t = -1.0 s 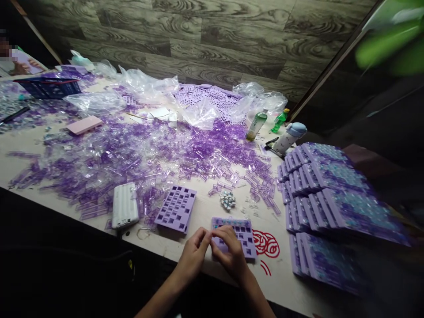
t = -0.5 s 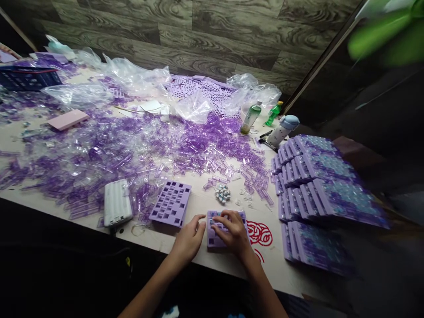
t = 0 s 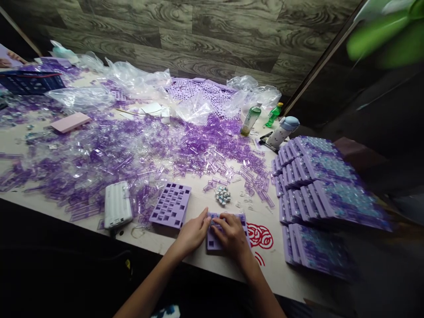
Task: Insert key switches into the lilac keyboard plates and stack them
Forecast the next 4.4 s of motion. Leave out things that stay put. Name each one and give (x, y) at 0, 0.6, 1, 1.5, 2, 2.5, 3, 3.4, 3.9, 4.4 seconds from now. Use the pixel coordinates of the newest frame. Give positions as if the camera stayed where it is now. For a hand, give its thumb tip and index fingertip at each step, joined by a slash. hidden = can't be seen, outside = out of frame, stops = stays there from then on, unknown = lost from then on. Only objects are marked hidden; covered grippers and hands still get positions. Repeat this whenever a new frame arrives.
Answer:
left hand: (210, 218)/(208, 209) (209, 221)/(209, 211) (209, 224)/(208, 211) (210, 223)/(209, 210) (208, 223)/(207, 212) (210, 222)/(207, 226) (219, 225)/(212, 242) (202, 222)/(207, 220) (199, 228)/(204, 223) (199, 231)/(206, 229)
right hand: (215, 225)/(213, 220) (214, 226)/(207, 225) (212, 226)/(206, 226) (216, 227)/(205, 228) (213, 226)/(208, 224) (223, 220)/(220, 215) (226, 224)/(223, 219) (224, 211)/(222, 206) (221, 204)/(218, 197) (222, 203)/(217, 196)

